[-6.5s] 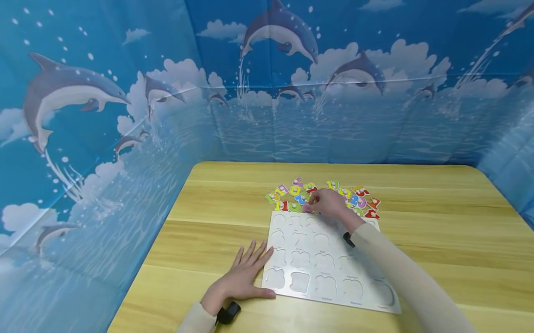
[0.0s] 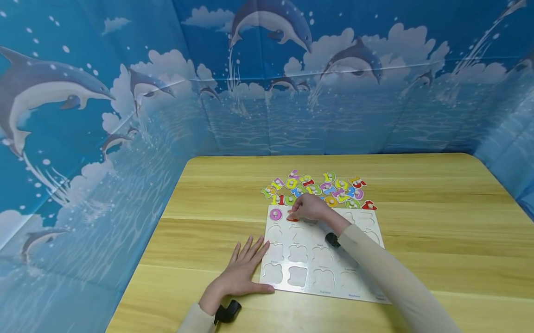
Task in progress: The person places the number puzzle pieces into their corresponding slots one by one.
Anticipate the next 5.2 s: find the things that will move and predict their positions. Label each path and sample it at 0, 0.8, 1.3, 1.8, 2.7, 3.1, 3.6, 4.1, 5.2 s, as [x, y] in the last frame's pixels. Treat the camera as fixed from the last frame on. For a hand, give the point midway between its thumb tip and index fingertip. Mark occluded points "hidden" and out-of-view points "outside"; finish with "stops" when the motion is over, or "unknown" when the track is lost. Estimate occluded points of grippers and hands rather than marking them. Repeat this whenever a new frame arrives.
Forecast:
blue number 2 piece: [319, 202] [319, 202] [319, 202] [319, 202] [319, 202] [319, 203] [315, 198] [312, 214] [309, 216]
right hand: [300, 216] [299, 216] [301, 214] [309, 205] [331, 197] [328, 203] [327, 200] [323, 213] [318, 216]

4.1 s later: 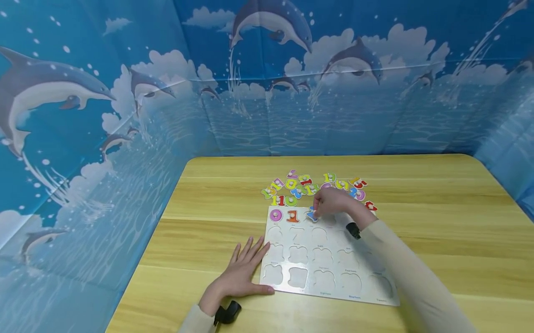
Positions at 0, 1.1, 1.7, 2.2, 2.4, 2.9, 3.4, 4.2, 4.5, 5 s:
green number 3 piece: hidden hidden hidden hidden hidden [353, 205] [350, 203] [331, 219] stops
right hand: [323, 213] [318, 217] [318, 217] [320, 214] [330, 204] [361, 205] [360, 204] [341, 217] [338, 218] [336, 219]

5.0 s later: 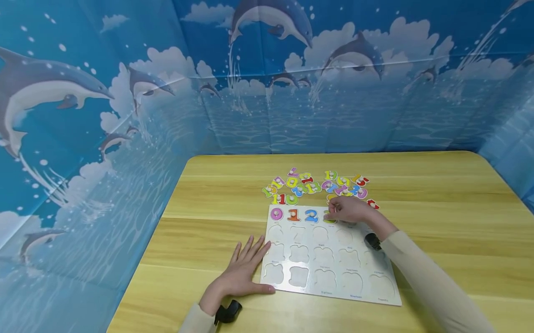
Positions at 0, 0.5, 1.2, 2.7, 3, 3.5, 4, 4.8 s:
red number 4 piece: [373, 204] [373, 204] [370, 204] [366, 201] [352, 214] [348, 218] stops
right hand: [338, 217] [339, 218] [375, 204] [375, 201] [362, 212] [355, 217] stops

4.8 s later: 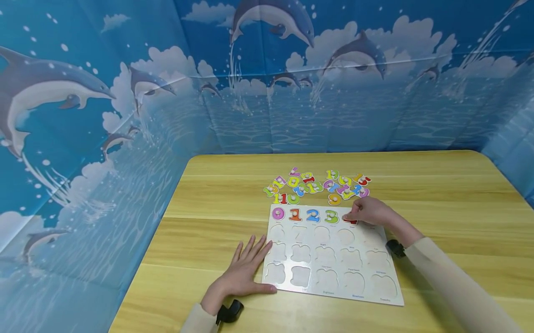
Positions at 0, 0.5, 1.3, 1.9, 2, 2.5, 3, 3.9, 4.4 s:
yellow number 5 piece: [345, 181] [345, 181] [345, 181] [344, 181] [345, 181] [345, 178] [362, 203] [368, 218] [368, 217]
right hand: [358, 217] [358, 218] [361, 192] [356, 183] [355, 183] [357, 180] [372, 203] [378, 218] [378, 218]

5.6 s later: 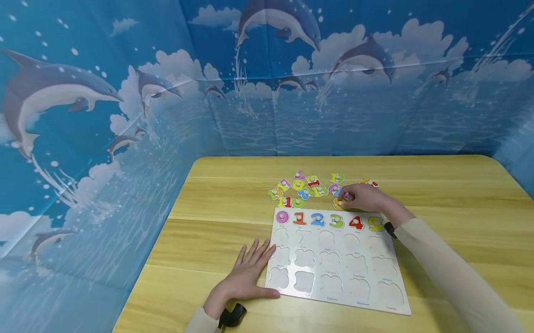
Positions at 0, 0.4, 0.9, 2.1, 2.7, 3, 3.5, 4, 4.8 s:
orange-yellow number 6 piece: [339, 203] [339, 203] [333, 209] [279, 237] stops
right hand: [349, 204] [348, 206] [340, 208] [287, 235] [287, 236] [288, 236] [294, 197] [303, 177] [309, 176]

